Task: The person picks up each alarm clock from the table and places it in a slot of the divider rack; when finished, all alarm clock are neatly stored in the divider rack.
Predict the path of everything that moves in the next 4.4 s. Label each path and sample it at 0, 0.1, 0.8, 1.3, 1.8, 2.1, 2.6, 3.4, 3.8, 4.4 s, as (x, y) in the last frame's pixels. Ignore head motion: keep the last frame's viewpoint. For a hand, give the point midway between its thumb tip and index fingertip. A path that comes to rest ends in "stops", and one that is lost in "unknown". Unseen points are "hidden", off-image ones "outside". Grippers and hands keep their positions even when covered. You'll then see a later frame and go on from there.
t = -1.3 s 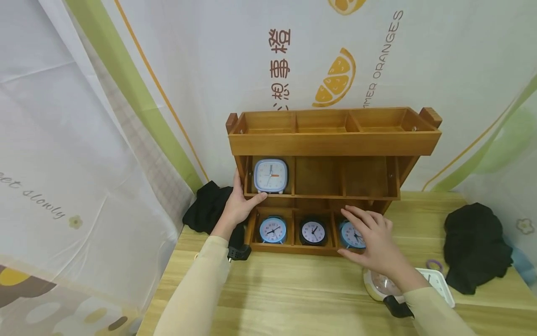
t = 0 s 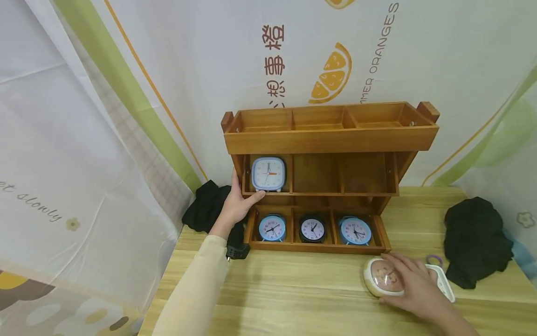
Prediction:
cream alarm clock with pink face: (383, 277) (384, 277) (380, 274) (373, 247) (359, 216) (351, 194) (330, 178) (315, 173) stops
right hand: (380, 279) (380, 279) (375, 277) (368, 249) (354, 220) (347, 198) (327, 182) (312, 175) stops

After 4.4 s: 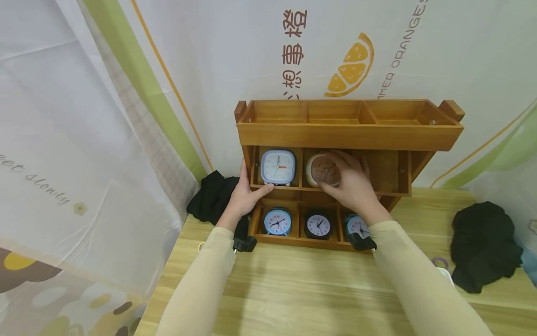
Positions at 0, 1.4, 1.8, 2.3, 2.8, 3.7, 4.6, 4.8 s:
white square alarm clock: (441, 280) (441, 280) (432, 281) (434, 283) (432, 282) (424, 240) (395, 192) (389, 183)
right hand: (323, 169) (389, 246) (412, 273) (424, 278) (422, 278) (409, 240) (382, 193) (376, 183)

